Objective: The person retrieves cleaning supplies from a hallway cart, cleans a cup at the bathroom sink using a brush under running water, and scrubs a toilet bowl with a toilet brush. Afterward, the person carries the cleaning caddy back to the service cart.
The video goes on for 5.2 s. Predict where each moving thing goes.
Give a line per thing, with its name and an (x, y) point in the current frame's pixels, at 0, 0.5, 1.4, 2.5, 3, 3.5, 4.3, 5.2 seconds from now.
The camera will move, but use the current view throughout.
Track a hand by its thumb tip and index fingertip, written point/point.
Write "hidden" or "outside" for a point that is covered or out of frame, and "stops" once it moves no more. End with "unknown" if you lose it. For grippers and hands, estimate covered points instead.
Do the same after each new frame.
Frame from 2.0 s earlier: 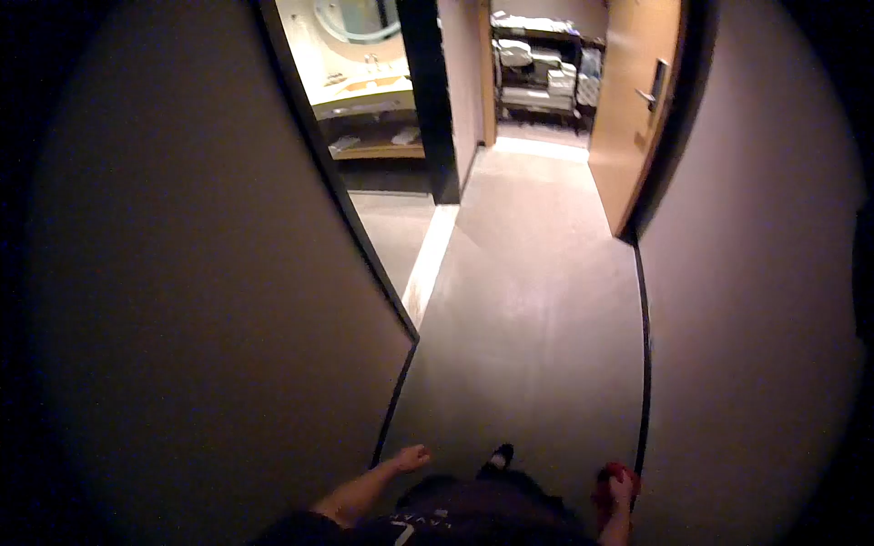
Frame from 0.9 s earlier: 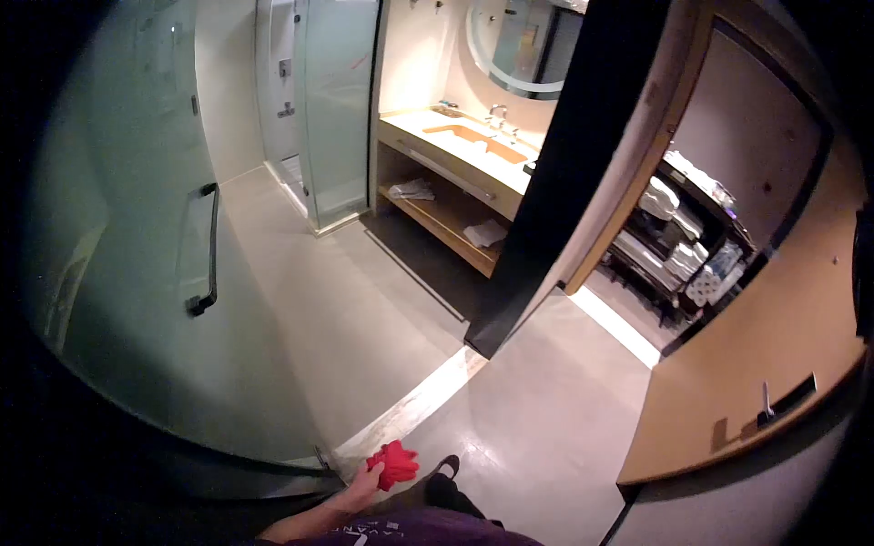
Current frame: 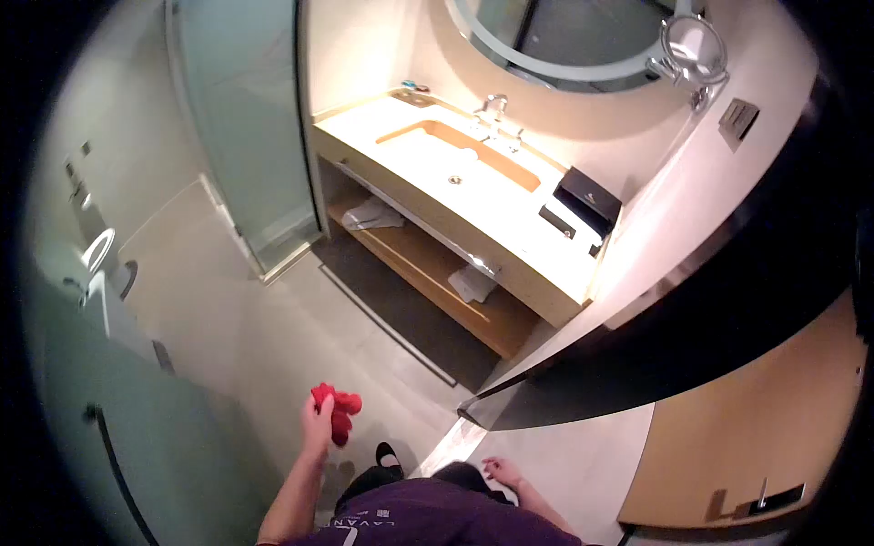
red cleaning cloth: (337, 411) (379, 71) (422, 120) stops
empty white paper wrapper: hidden (579, 216) (545, 183) (550, 191) (550, 183) (548, 173) (498, 258) outside
small white tube: hidden hidden (410, 58) (478, 50) (490, 60) (490, 64) hidden hidden
chrome faucet lever handle: (478, 119) (478, 119) (478, 119) (487, 102) (486, 95) (486, 88) (507, 64) hidden
left hand: (328, 392)/(329, 386) (392, 9)/(394, 11) (459, 77)/(455, 76) (484, 69)/(476, 76) (490, 80)/(486, 88) (492, 79)/(485, 85) (498, 133)/(493, 144) outside
right hand: (486, 465)/(483, 463) (557, 234)/(562, 231) (542, 197)/(553, 195) (542, 197)/(555, 203) (545, 191)/(554, 194) (543, 181)/(551, 183) (492, 262)/(502, 271) outside

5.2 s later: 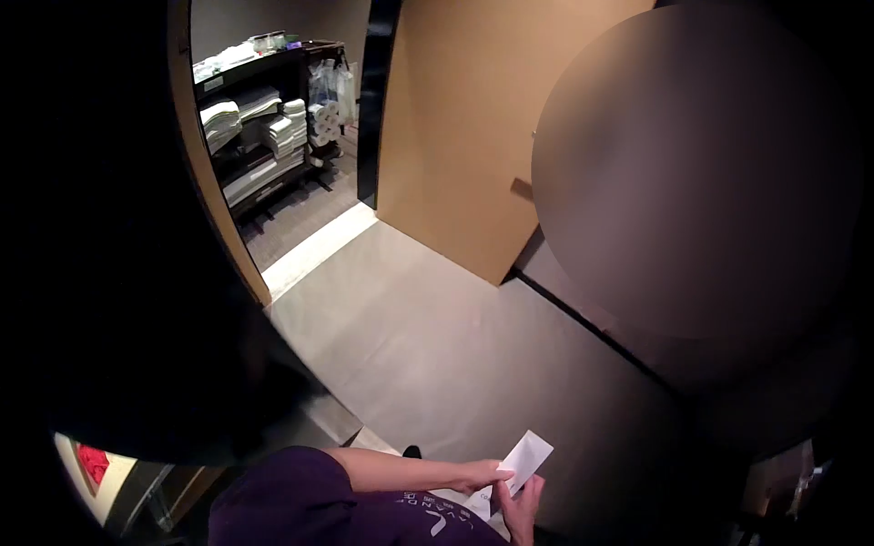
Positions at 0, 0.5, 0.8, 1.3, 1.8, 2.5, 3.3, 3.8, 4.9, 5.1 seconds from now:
empty white paper wrapper: (516, 468) (438, 289) (392, 228) (312, 167) (252, 109) (160, 95) hidden hidden hidden hidden
white amenity packet: hidden hidden hidden hidden hidden hidden hidden (243, 15) (333, 147) (289, 139)
dark plastic cleaning caddy: hidden hidden hidden (153, 99) (153, 99) (153, 99) (146, 105) (144, 102) (334, 105) (331, 99)
white trigger spray bottle with blue label: hidden hidden hidden hidden hidden (111, 105) (111, 105) hidden hidden (341, 66)
long-handled white brush: hidden hidden (170, 73) (170, 73) (170, 73) (170, 73) (170, 73) (165, 65) (352, 105) (336, 114)
left hand: (519, 463)/(523, 471) (435, 285)/(434, 286) (390, 223)/(390, 225) (310, 166)/(313, 166) (250, 108)/(247, 107) (155, 91)/(155, 93) (137, 94)/(136, 91) (129, 88)/(129, 86) (340, 85)/(343, 86) (334, 85)/(341, 85)
right hand: (514, 475)/(532, 461) (541, 353)/(538, 351) (510, 255)/(507, 252) (416, 196)/(414, 198) (377, 155)/(373, 158) (301, 81)/(298, 81) (236, 51)/(240, 50) (249, 16)/(250, 16) (333, 149)/(338, 155) (283, 137)/(282, 142)

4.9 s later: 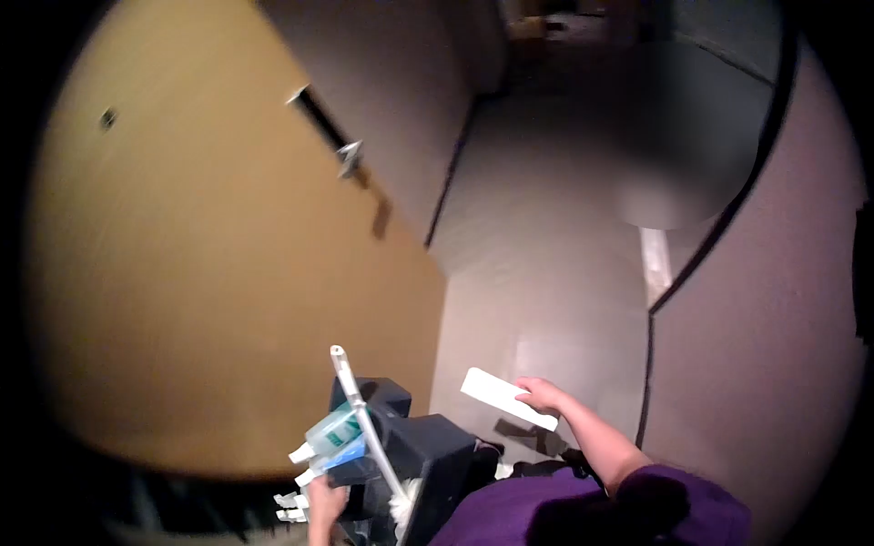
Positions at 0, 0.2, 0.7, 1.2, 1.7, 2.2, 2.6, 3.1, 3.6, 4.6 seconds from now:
white amenity packet: (507, 397) (545, 472) outside (438, 515) (380, 522) outside outside outside outside outside
dark plastic cleaning caddy: (396, 464) (373, 484) (355, 461) (363, 458) (368, 438) (472, 505) outside hidden hidden hidden
white trigger spray bottle with blue label: hidden (266, 498) (278, 411) (291, 411) (340, 361) (480, 423) outside hidden hidden hidden
long-handled white brush: (371, 437) (397, 464) (383, 478) (388, 470) (368, 459) (461, 534) outside hidden hidden hidden
left hand: (362, 454)/(357, 451) (343, 485)/(335, 472) (331, 455)/(330, 449) (345, 450)/(345, 445) (358, 424)/(361, 421) (462, 498)/(474, 494) outside unknown
right hand: (524, 379)/(524, 371) (551, 483)/(560, 477) outside (424, 526)/(436, 530) (364, 520)/(370, 522) outside outside outside outside outside

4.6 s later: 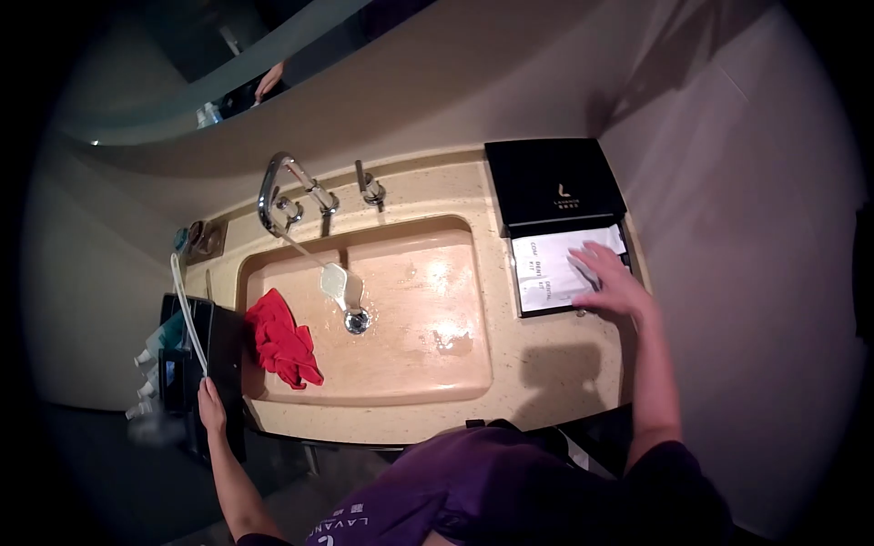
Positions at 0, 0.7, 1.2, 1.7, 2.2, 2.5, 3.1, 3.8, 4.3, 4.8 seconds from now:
white trigger spray bottle with blue label: (153, 430) (153, 430) (153, 430) (153, 434) (106, 448) (223, 399) (364, 415) (364, 460) (355, 463) (333, 453)
white square cup: (336, 284) (336, 284) (336, 284) (336, 284) (336, 284) (336, 284) (336, 284) (317, 301) (299, 293) (331, 336)
black lidded amenity box: (563, 225) (543, 184) (555, 182) stops
left hand: (208, 381)/(204, 378) (206, 379)/(206, 381) (158, 403)/(153, 402) (159, 428)/(149, 433) (114, 442)/(101, 436) (264, 401)/(222, 372) (380, 435)/(372, 386) (321, 310)/(323, 314) (301, 321)/(300, 318) (320, 373)/(331, 373)
right hand: (578, 299)/(577, 250) (580, 219)/(589, 186) (472, 351)/(477, 336) (343, 359)/(344, 349) (234, 403)/(224, 383) (230, 421)/(230, 370) (358, 396)/(397, 365) (378, 448)/(398, 419) (361, 441)/(375, 420) (325, 423)/(337, 412)

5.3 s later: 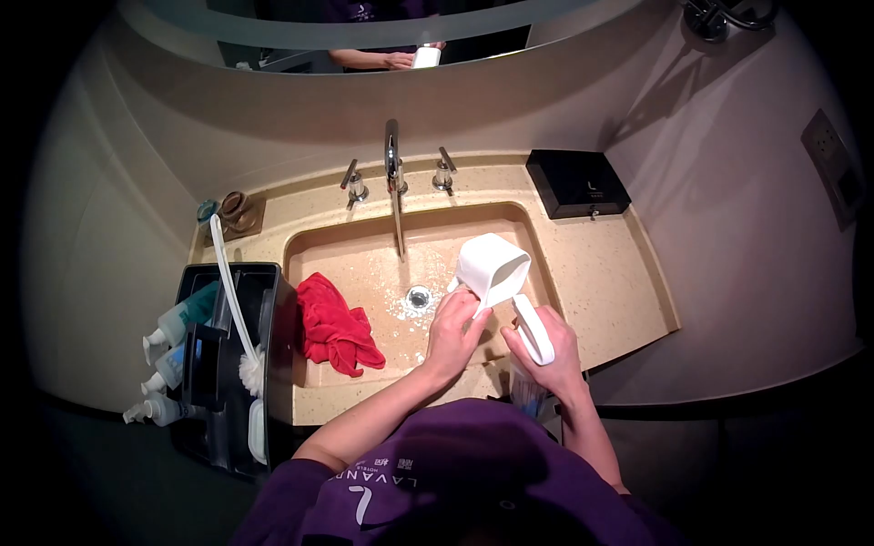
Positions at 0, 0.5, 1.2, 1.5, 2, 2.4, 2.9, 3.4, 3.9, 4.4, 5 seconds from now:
white trigger spray bottle with blue label: (530, 358) (530, 357) (530, 358) (528, 357) (531, 352) (526, 355) (545, 370) (436, 330) (177, 412) (167, 432) (174, 438)
white square cup: (492, 269) (498, 275) (497, 281) (498, 282) (493, 282) (490, 279) (463, 291) (437, 322) hidden hidden hidden
long-handled white brush: (234, 303) (234, 303) (234, 303) (234, 303) (234, 303) (234, 303) (234, 303) (234, 303) (234, 303) (234, 303) (302, 302)
left hand: (485, 312)/(485, 307) (491, 319)/(489, 313) (491, 322)/(491, 318) (490, 321)/(491, 318) (488, 320)/(487, 318) (486, 319)/(485, 317) (454, 309)/(461, 324) (436, 337)/(435, 342) (382, 356)/(379, 344) (361, 355)/(357, 339) (371, 352)/(375, 354)
right hand: (508, 336)/(522, 318) (510, 335)/(526, 318) (504, 334)/(521, 317) (500, 338)/(513, 320) (505, 331)/(522, 315) (498, 337)/(514, 321) (532, 342)/(544, 323) (544, 269)/(528, 225) (138, 406)/(133, 370) (159, 434)/(127, 397) (246, 349)/(251, 347)

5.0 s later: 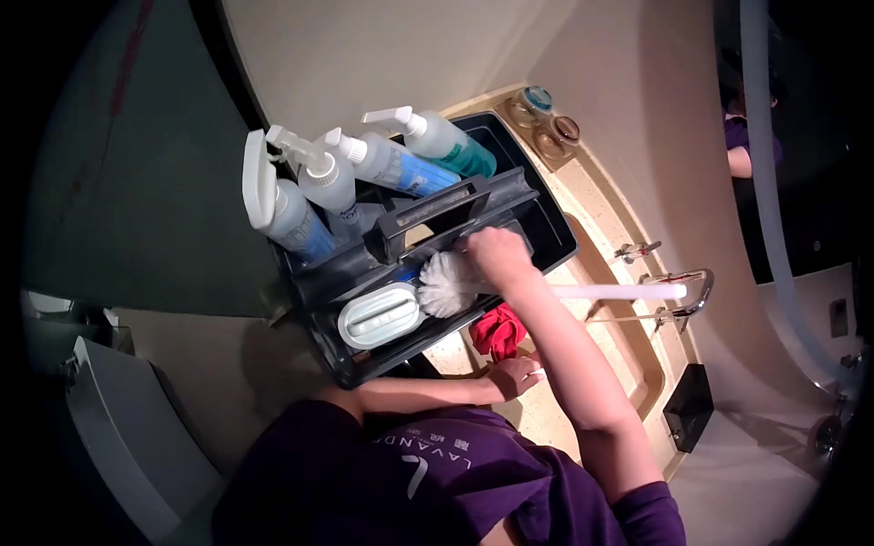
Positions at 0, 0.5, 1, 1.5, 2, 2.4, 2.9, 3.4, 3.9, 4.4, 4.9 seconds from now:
white square cup: hidden hidden hidden (571, 364) (565, 367) (556, 338) (552, 334) (556, 336) (554, 338) (561, 332) (553, 338)
long-handled white brush: (560, 291) (538, 262) (524, 268) (514, 276) (514, 276) (504, 259) (504, 259) (504, 259) (503, 272) (553, 237) (553, 237)
left hand: (541, 375)/(534, 372) (540, 377)/(534, 372) (536, 371)/(542, 361) (543, 370)/(550, 361) (532, 371)/(535, 367) (536, 358)/(532, 363) (534, 357)/(530, 362) (539, 359)/(534, 360) (537, 359)/(528, 360) (538, 360)/(534, 353) (525, 354)/(526, 365)
right hand: (474, 251)/(475, 252) (461, 264)/(460, 265) (449, 263)/(449, 265) (424, 287)/(416, 283) (417, 288)/(422, 289) (628, 347)/(632, 338) (553, 375)/(570, 362) (595, 346)/(602, 334) (526, 272)/(524, 259) (431, 290)/(416, 272) (406, 291)/(408, 293)

